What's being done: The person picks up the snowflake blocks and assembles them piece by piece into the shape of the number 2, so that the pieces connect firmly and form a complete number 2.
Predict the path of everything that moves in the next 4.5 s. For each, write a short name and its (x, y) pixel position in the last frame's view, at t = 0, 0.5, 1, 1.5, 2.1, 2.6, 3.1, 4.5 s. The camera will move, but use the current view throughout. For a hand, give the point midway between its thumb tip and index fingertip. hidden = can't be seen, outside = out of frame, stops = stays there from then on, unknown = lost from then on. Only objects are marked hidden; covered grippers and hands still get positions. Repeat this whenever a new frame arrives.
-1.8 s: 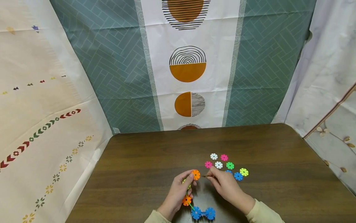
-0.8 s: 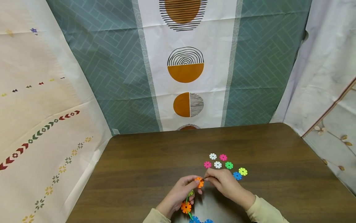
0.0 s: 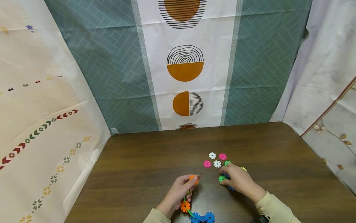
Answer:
green snowflake block: (222, 179) (216, 175) (209, 173) (208, 174) (207, 175) (205, 173) stops
right hand: (219, 180) (214, 174) (206, 172) (205, 174) (203, 174) (206, 166) (204, 166) (209, 172)

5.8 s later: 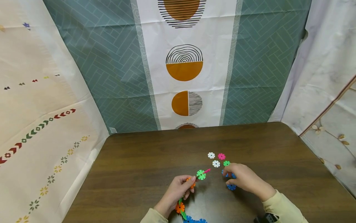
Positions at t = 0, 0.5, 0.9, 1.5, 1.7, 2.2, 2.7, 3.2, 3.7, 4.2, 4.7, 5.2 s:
multicolored snowflake block chain: (182, 204) (182, 204) (182, 204) (183, 204) (183, 205) (183, 206) (183, 207) (183, 199) (182, 174) (181, 167) (183, 165) (187, 162)
brown snowflake block: (196, 178) (197, 178) (196, 178) (197, 179) (199, 179) (200, 181) (201, 183) (199, 180) (198, 170) (196, 171) (199, 174) (200, 175)
green snowflake block: (201, 175) (201, 174) (201, 174) (203, 175) (204, 176) (205, 178) (206, 180) (205, 179) (204, 171) (202, 174) (204, 178) (203, 179)
pink snowflake block: (207, 171) (208, 171) (208, 170) (209, 172) (211, 172) (212, 175) (212, 177) (212, 177) (211, 173) (209, 178) (208, 183) (205, 185)
blue snowflake block: (231, 187) (231, 183) (237, 166) (226, 166) (220, 168) (218, 172) (217, 174) (217, 175) (217, 175) (214, 181) (213, 185) (209, 189)
left hand: (196, 180) (196, 180) (195, 179) (197, 180) (198, 181) (199, 183) (201, 185) (194, 177) (209, 184) (208, 177) (208, 184) (205, 188)
right hand: (223, 181) (230, 184) (234, 167) (226, 167) (220, 169) (215, 172) (213, 173) (216, 176) (216, 174) (215, 183) (211, 189) (221, 178)

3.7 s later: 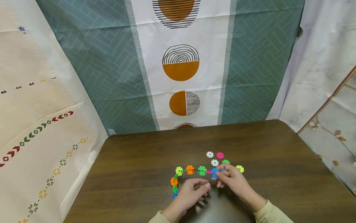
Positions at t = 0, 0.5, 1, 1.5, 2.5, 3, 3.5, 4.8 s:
multicolored snowflake block chain: (180, 173) (179, 166) (181, 165) (185, 162) (185, 161) (184, 162) (185, 163) (184, 166)
brown snowflake block: (196, 170) (194, 170) (197, 173) (198, 174) (196, 174) (196, 174) (198, 176) (198, 178)
green snowflake block: (202, 170) (201, 173) (202, 177) (201, 178) (198, 179) (198, 179) (200, 180) (200, 181)
pink snowflake block: (209, 172) (207, 177) (206, 182) (203, 184) stops
blue snowflake block: (215, 173) (212, 180) (211, 184) (206, 188) (202, 189) (203, 187) (204, 188) hidden
blue snowflake block: (224, 171) (224, 171) (224, 171) (225, 173) (221, 174) (210, 181) (207, 183) (206, 184)
left hand: (207, 183) (206, 176) (206, 183) (203, 187) stops
right hand: (214, 173) (213, 182) (209, 188) (219, 176) (219, 174) (208, 179) (204, 182) (203, 186)

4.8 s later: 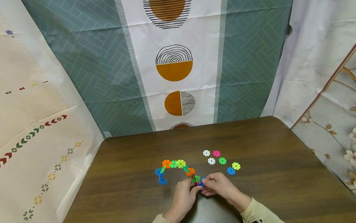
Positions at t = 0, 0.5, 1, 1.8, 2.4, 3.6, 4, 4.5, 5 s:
blue snowflake block: (231, 171) (231, 171) (229, 171) (222, 174) (206, 177) (204, 180) stops
right hand: (200, 184) (200, 184) (222, 173) (220, 173) (206, 176) (202, 179) (203, 177) (202, 177) (200, 178)

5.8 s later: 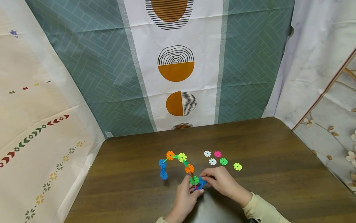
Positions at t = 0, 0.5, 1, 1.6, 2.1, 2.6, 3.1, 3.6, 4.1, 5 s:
yellow snowflake block: (238, 167) (238, 167) (237, 166) (235, 165) (217, 167) (206, 169) (204, 170) (206, 171) (203, 171) (202, 172)
right hand: (199, 180) (201, 176) (232, 165) (232, 168) (216, 167) (203, 168) (200, 171) (201, 172) (200, 169) (221, 163)

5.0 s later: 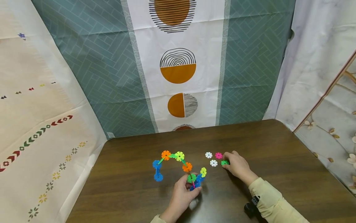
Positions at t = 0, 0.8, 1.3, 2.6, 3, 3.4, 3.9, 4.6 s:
green snowflake block: (192, 178) (191, 181) (190, 182) (188, 183) stops
blue snowflake block: (200, 178) (199, 180) (198, 181) (196, 181) stops
green snowflake block: (225, 163) (212, 165) (206, 169) (202, 173) stops
pink snowflake block: (219, 155) (219, 155) (219, 155) (219, 155) (218, 156) (218, 156) (221, 161) (211, 167)
right hand: (222, 164) (210, 166) (204, 169) (201, 171) (213, 157) (216, 156) (220, 161) (209, 166)

